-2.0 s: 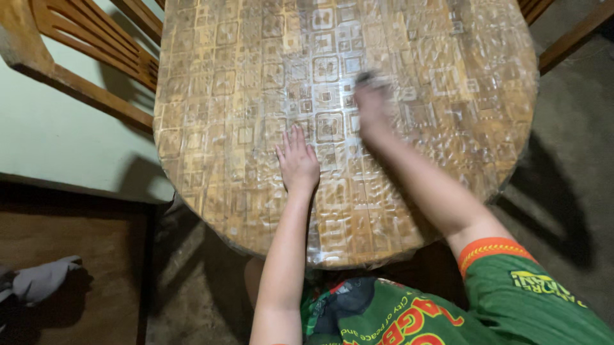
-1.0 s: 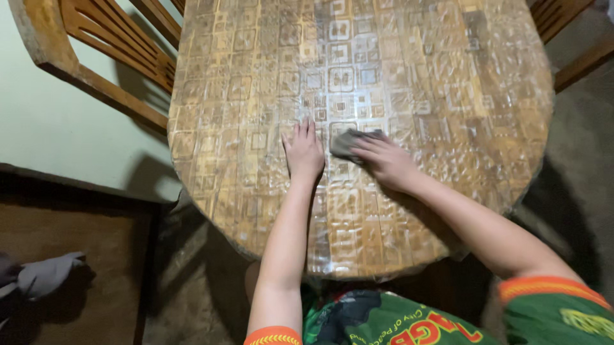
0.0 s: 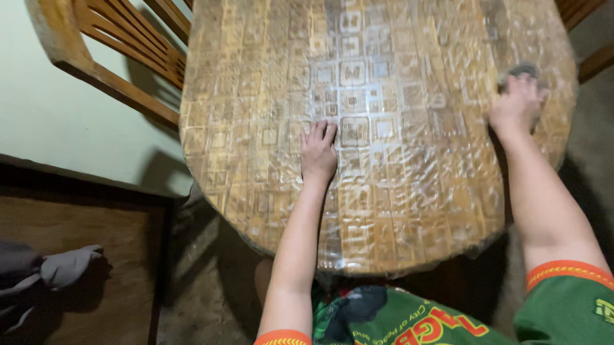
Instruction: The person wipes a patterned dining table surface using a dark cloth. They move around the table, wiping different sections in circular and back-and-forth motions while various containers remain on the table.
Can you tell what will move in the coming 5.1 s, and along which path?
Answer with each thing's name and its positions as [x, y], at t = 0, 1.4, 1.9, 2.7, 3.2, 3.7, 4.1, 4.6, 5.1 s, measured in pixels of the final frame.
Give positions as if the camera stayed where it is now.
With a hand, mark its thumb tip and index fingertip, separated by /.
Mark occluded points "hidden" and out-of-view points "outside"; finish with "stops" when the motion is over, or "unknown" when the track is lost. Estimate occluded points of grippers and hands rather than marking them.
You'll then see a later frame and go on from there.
dark gray cloth: [519, 76] [585, 54] [376, 124] [492, 55] [359, 97] [546, 33] [349, 88] [475, 24] [538, 11]
left hand: [330, 141]/[334, 124] [334, 150]/[335, 130] [337, 151]/[339, 133] [364, 138]/[364, 128] [365, 135]/[359, 121] [364, 134]/[357, 121] [367, 129]/[360, 117] stops
right hand: [503, 91]/[502, 78] [556, 55]/[547, 57] [393, 129]/[382, 127] [490, 80]/[484, 68] [366, 102]/[359, 97] [518, 40]/[519, 37] [358, 100]/[348, 93] [451, 45]/[442, 37] [558, 6]/outside

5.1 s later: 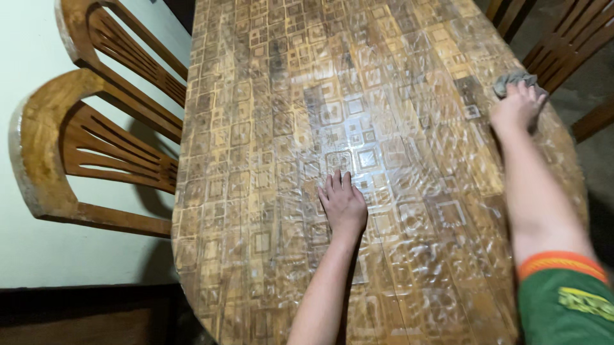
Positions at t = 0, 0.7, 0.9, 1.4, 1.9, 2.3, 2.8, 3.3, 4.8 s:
dark gray cloth: [514, 82] [475, 90] [533, 101] [392, 145] [410, 152] [401, 160] [362, 172] [524, 129] [500, 152]
left hand: [354, 188]/[346, 173] [349, 185]/[330, 165] [349, 187]/[334, 169] [345, 185]/[322, 164] [339, 193]/[344, 173] [341, 195]/[337, 175] [339, 197]/[329, 177] [348, 206]/[343, 184] [348, 215]/[344, 197]
right hand: [531, 81]/[523, 72] [471, 108]/[471, 96] [528, 95]/[531, 87] [393, 154]/[382, 153] [412, 166]/[405, 159] [421, 180]/[407, 165] [364, 186]/[359, 176] [519, 142]/[521, 134] [495, 170]/[491, 161]

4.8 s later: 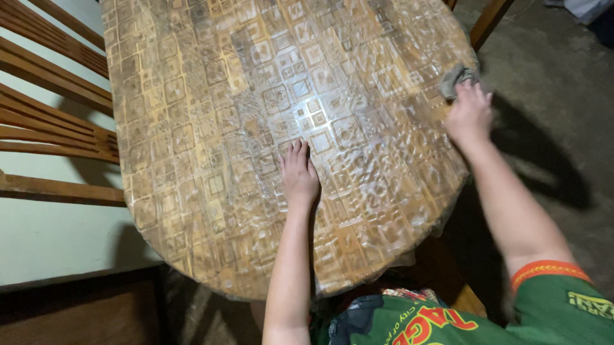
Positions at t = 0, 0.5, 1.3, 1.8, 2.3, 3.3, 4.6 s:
dark gray cloth: [458, 80] [358, 161] [423, 57] [281, 170] [336, 117] [180, 98] [191, 26]
left hand: [308, 159]/[304, 141] [307, 153]/[303, 135] [300, 149]/[285, 122] [261, 133]/[253, 113] [224, 143]/[217, 128] [144, 159]/[137, 145] [142, 157]/[133, 144]
right hand: [453, 100]/[450, 91] [383, 171]/[366, 161] [421, 74]/[421, 65] [295, 185]/[284, 183] [337, 145]/[331, 139] [198, 112]/[193, 114] [185, 36]/[184, 30]

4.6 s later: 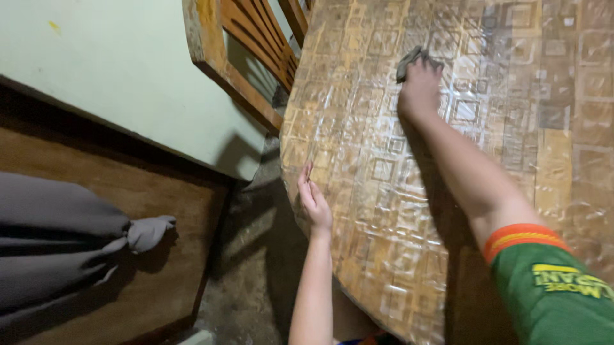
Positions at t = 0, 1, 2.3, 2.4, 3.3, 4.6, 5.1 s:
dark gray cloth: [414, 63] [328, 102] [327, 140] [358, 128] [457, 141] [599, 192] [497, 253]
left hand: [313, 182]/[307, 165] [323, 184]/[309, 166] [336, 211]/[328, 193] [336, 211]/[329, 192] [428, 195]/[420, 171] [419, 200]/[410, 177] [418, 199]/[408, 176]
right hand: [403, 72]/[402, 64] [336, 118]/[329, 114] [336, 160]/[328, 145] [368, 144]/[359, 135] [462, 161]/[453, 144] outside/[609, 215] [511, 279]/[498, 263]

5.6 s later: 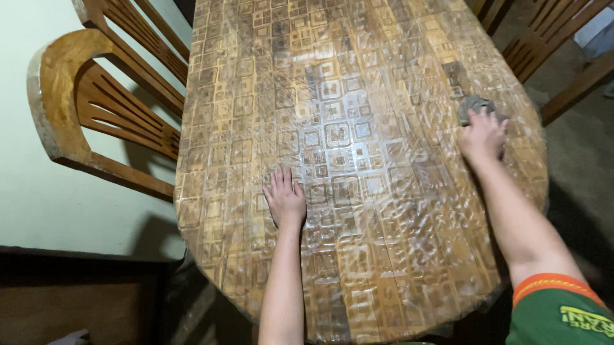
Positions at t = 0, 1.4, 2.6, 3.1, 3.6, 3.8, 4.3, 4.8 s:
dark gray cloth: [477, 109] [419, 154] [460, 151] [462, 160] [410, 241] [449, 183] [376, 209] [486, 108]
left hand: [295, 183]/[286, 168] [293, 183]/[285, 169] [293, 196]/[287, 184] [385, 205]/[380, 187] [391, 212]/[388, 189] [393, 209]/[390, 188] [355, 182]/[354, 167] [326, 167]/[318, 149]
right hand: [470, 129]/[468, 115] [430, 178]/[426, 166] [457, 171]/[451, 168] [474, 180]/[465, 169] [427, 253]/[409, 236] [467, 201]/[458, 189] [378, 220]/[369, 211] [457, 98]/[460, 95]

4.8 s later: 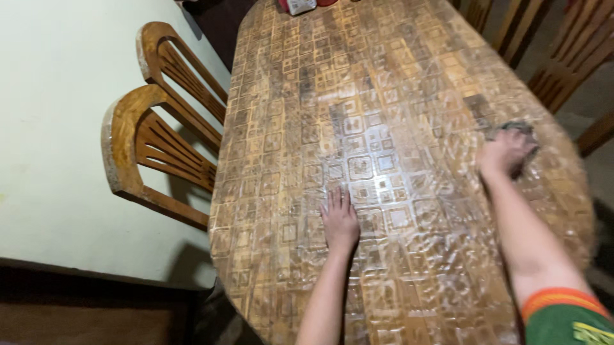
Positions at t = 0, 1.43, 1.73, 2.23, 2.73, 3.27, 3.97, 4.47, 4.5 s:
dark gray cloth: [515, 133] [425, 110] [491, 96] [319, 145] [461, 122] [286, 159] [228, 167] [413, 100] [410, 100]
left hand: [352, 205]/[342, 188] [339, 208]/[328, 186] [281, 180]/[284, 169] [231, 187]/[247, 175] [234, 194]/[249, 179] [256, 196]/[251, 183] [259, 197]/[253, 185] [251, 193]/[245, 181] [250, 193]/[244, 181]
right hand: [482, 125]/[485, 120] [422, 130]/[417, 115] [473, 106]/[482, 96] [327, 153]/[320, 152] [444, 113]/[449, 110] [295, 167]/[289, 166] [242, 169]/[234, 165] [404, 108]/[410, 98] [396, 108]/[403, 99]

